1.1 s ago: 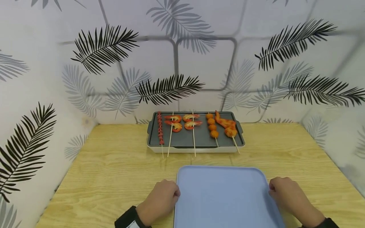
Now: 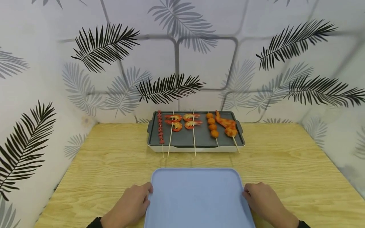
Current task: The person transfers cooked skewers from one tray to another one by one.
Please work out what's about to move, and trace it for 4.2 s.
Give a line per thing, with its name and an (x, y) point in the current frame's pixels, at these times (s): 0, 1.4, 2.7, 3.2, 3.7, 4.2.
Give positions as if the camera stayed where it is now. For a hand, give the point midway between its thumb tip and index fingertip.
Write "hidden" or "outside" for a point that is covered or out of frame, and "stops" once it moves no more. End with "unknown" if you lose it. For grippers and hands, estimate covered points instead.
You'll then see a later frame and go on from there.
chicken wing skewer: (229, 125) (229, 125) (230, 121) (237, 140) (240, 168) (233, 181)
left hand: (154, 191) (160, 173) (156, 181) stops
right hand: (240, 189) (233, 141) (234, 138) (239, 160) (243, 189) (237, 201)

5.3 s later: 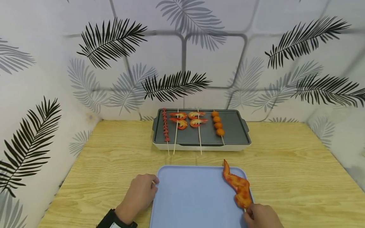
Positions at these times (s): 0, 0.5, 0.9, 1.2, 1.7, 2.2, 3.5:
right hand: (242, 210) (241, 208) (237, 178) (230, 151) (222, 140) (220, 137) (224, 146)

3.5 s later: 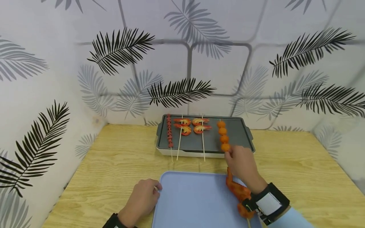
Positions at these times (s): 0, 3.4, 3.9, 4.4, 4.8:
meatball skewer: (224, 137) hidden hidden (219, 215) (219, 215)

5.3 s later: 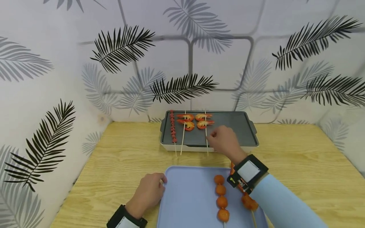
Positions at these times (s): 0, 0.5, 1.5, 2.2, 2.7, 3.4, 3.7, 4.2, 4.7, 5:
shrimp skewer: (205, 122) (205, 123) (208, 123) (208, 132) (205, 157) (200, 179) (197, 185) (196, 188) (200, 189) (200, 189)
right hand: (210, 139) (208, 135) (207, 135) (212, 149) (209, 178) (204, 199) (202, 205) (200, 208) stops

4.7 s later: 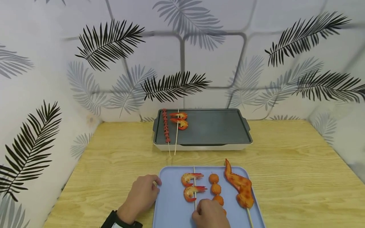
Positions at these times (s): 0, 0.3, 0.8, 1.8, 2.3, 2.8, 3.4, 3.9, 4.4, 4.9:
shrimp skewer: (179, 122) (179, 122) (179, 122) (179, 122) (179, 122) (178, 122) (178, 122) (177, 122) (179, 128) (174, 152)
left hand: (162, 181) (163, 181) (163, 181) (163, 163) (177, 138) (179, 136) (178, 134) (177, 135) (177, 145) (174, 173)
right hand: (196, 207) (195, 208) (208, 197) (249, 188) stops

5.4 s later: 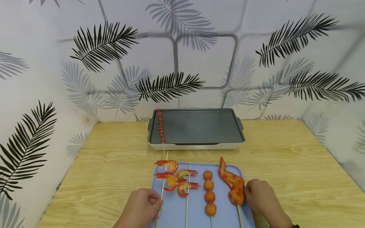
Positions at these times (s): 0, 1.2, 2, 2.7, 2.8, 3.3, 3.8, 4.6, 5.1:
thin red meat skewer: (161, 126) (161, 126) (161, 126) (161, 126) (161, 126) (169, 122) (169, 122) (172, 134) (166, 165)
left hand: (166, 196) (170, 195) (162, 151) (162, 142) (164, 141) (164, 142) (163, 141) (155, 159) (151, 194)

